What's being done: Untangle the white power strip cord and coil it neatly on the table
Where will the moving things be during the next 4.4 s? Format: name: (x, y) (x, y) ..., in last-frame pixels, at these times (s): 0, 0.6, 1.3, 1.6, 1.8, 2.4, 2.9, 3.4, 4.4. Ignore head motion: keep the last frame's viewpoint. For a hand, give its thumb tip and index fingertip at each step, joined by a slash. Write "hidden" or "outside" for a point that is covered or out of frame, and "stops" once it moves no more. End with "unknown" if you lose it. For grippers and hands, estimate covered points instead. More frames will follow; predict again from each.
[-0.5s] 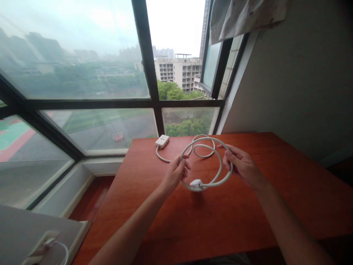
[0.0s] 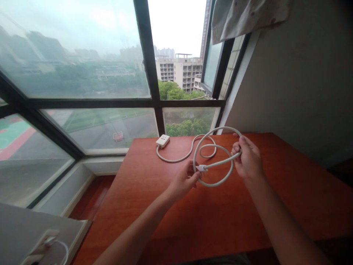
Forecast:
white power strip with cord and plug: (195, 156) (200, 154) (203, 153) (197, 161) (197, 162) (195, 163) (191, 163) (187, 163) (186, 164)
left hand: (202, 173)/(199, 168) (198, 162)/(196, 156) (197, 160)/(196, 163) (188, 164)/(185, 171) (189, 165)/(189, 168) (185, 168)/(187, 166) (177, 170)/(180, 167) (169, 170)/(174, 164) (221, 207)/(218, 205)
right hand: (239, 137)/(234, 137) (245, 144)/(240, 139) (246, 151)/(239, 147) (235, 154)/(229, 152) (235, 155)/(229, 153) (230, 154)/(229, 156) (227, 154)/(230, 154) (229, 147)/(227, 149) (205, 163)/(202, 165)

